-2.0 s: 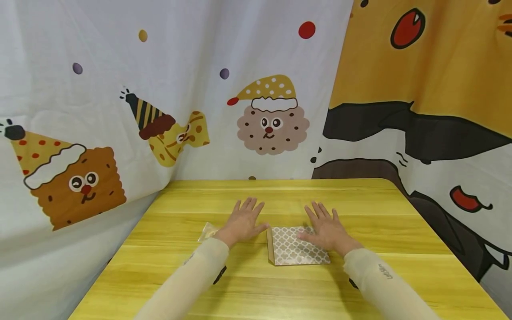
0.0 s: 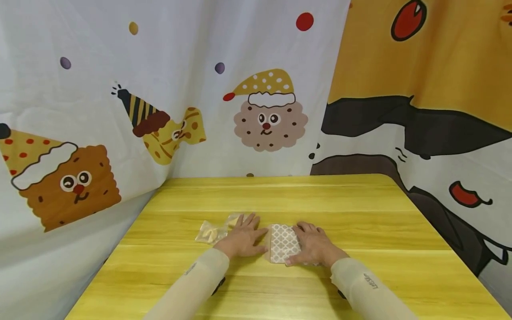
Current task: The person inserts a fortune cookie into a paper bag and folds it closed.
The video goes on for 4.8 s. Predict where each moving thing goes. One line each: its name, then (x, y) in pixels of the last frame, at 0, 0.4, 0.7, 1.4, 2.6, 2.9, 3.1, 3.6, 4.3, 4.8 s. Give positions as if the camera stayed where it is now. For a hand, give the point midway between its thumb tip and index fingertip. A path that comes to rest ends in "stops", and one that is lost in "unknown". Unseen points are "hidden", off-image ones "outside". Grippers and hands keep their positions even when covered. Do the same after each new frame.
left hand: (269, 240) (269, 240) (272, 234) (274, 233) (275, 233) (271, 240) (271, 237) (241, 228) (209, 233) (213, 232)

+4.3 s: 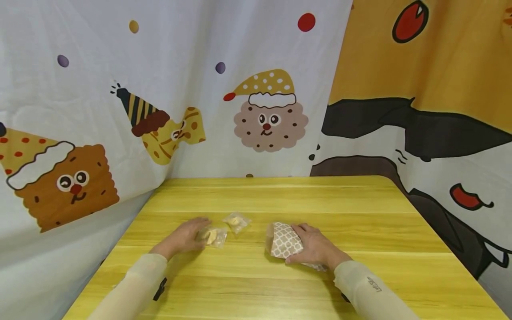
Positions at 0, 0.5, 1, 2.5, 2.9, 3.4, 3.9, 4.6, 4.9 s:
fortune cookie in clear wrapper: (212, 236) (213, 232) (251, 230) (265, 237) (261, 236) (268, 235) hidden hidden hidden
left hand: (208, 235) (212, 233) (248, 232) (263, 231) (256, 229) (260, 233) (271, 242) (233, 208) (244, 221)

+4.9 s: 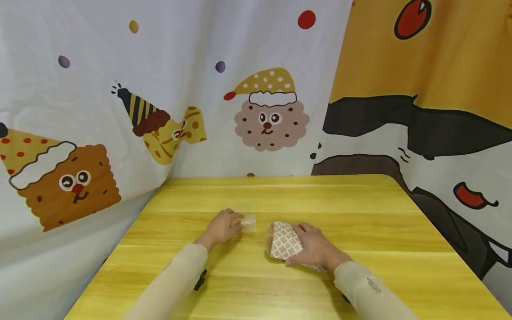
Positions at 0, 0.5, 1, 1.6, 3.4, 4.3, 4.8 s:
patterned paper bag: (294, 245) (295, 245) (294, 245) (294, 245) (289, 222) (279, 225) (275, 225)
fortune cookie in clear wrapper: (243, 223) (245, 228) (246, 229) (267, 235) hidden hidden hidden
left hand: (244, 221) (241, 231) (242, 233) (267, 235) (268, 204) (279, 212) (273, 205)
right hand: (291, 243) (290, 243) (291, 243) (290, 243) (291, 215) (284, 217) (291, 215)

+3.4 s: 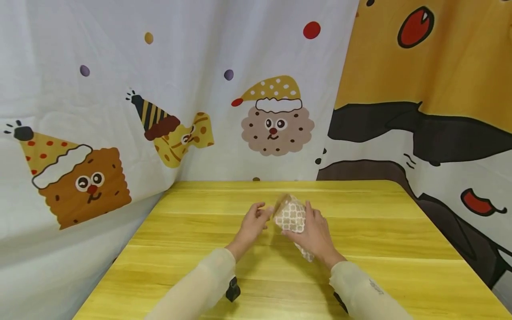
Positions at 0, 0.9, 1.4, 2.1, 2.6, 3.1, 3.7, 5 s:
patterned paper bag: (294, 225) (284, 227) (280, 227) (285, 225) (280, 229) (282, 233) (286, 240) (282, 245)
left hand: (273, 207) (284, 214) (278, 208) (283, 227) (278, 210) (271, 214) (269, 217) (285, 220)

